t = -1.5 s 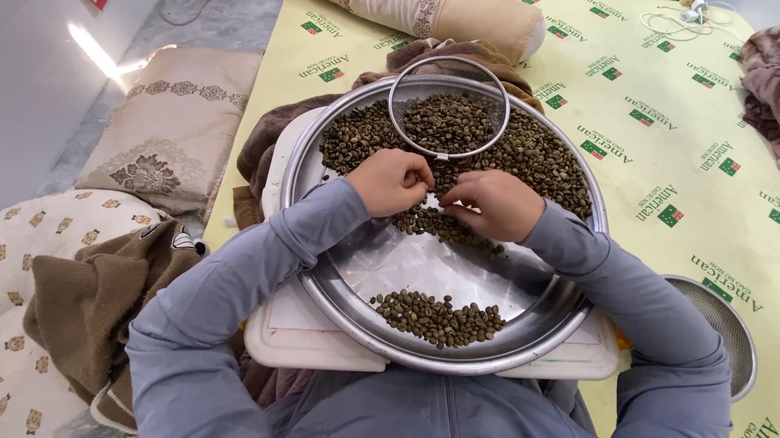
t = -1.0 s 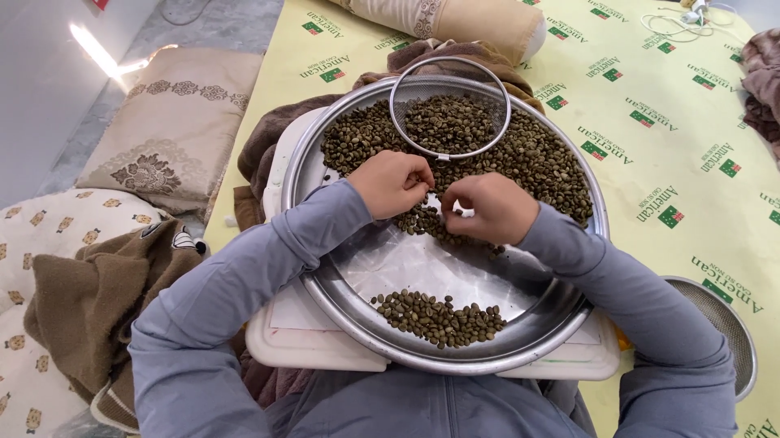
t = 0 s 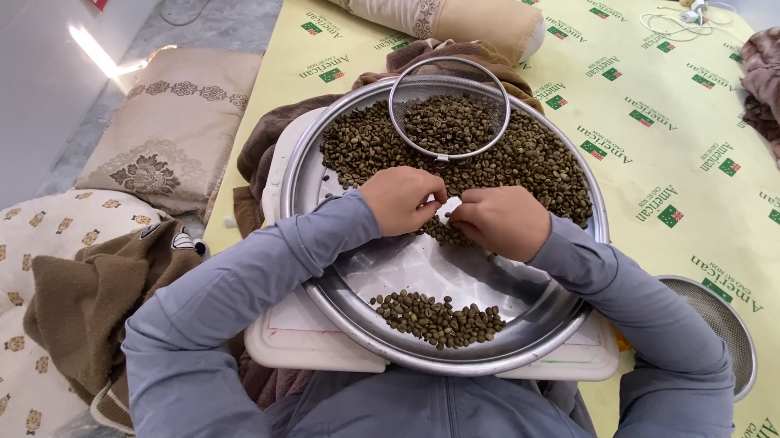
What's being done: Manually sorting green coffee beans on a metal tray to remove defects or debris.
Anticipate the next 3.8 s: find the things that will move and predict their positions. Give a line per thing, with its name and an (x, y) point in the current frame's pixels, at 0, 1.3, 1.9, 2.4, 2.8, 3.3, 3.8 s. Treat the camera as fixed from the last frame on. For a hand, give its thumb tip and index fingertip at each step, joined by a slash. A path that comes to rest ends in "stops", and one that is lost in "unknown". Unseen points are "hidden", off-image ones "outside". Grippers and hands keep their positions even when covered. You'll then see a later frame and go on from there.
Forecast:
small handful of green coffee beans: hidden hidden (488, 196) (475, 195) (491, 190) (510, 183) (529, 177)
left hand: (436, 199)/(438, 203) (436, 207)/(436, 207) (442, 195)/(435, 203) (466, 167)/(464, 204) (461, 220)/(462, 222) (460, 227)/(460, 224) (457, 228)/(458, 226)
right hand: (457, 223)/(462, 220) (470, 213)/(463, 205) (468, 209)/(467, 205) (465, 199)/(462, 194) (484, 239)/(482, 234) (475, 239)/(478, 226) (532, 166)/(520, 164)

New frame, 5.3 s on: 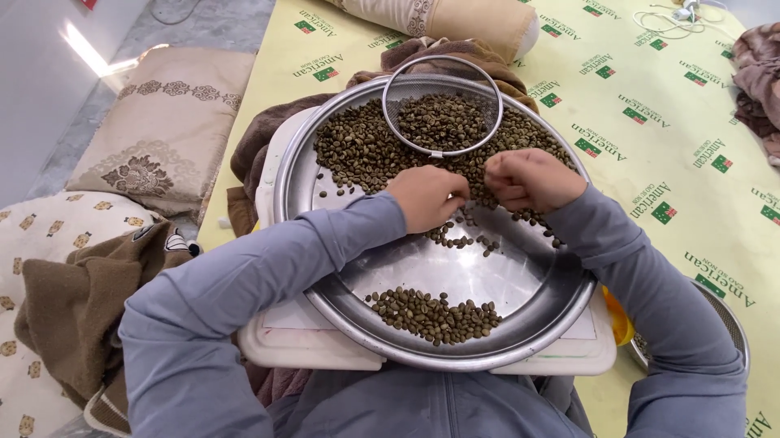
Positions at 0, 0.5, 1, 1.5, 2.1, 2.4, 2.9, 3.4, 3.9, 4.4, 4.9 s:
left hand: (458, 198)/(464, 197) (457, 195)/(450, 191) (449, 185)/(454, 185) (450, 187)/(455, 184) (442, 160)/(442, 163) (437, 163)/(444, 175) (436, 184)/(441, 184) (441, 189)/(445, 186) (441, 189)/(443, 178) (431, 187)/(435, 175) (440, 163)/(447, 176)
right hand: (497, 175)/(489, 180) (484, 197)/(476, 196) (478, 199)/(476, 194) (504, 168)/(496, 177) (497, 176)/(481, 180) (478, 181)/(457, 178) (459, 192)/(455, 186) (481, 170)/(466, 177) (464, 188)/(454, 184) (458, 191)/(456, 185) (465, 189)/(463, 187)

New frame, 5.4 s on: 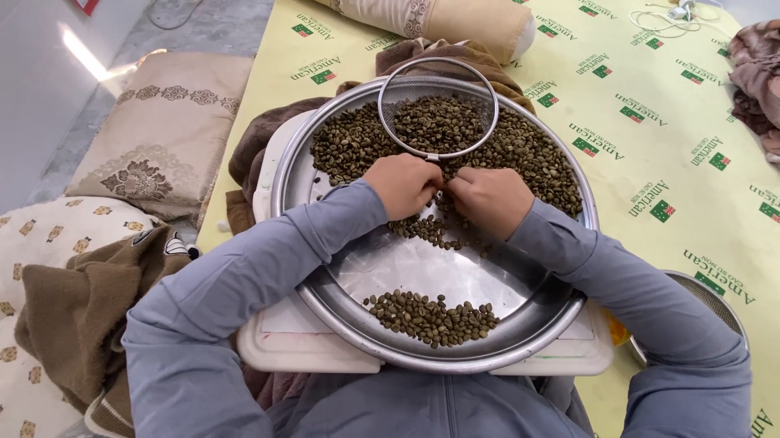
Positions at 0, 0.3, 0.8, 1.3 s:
right hand: (455, 193)/(457, 189) (474, 166)/(474, 179) (464, 165)/(466, 184) (461, 183)/(451, 185)

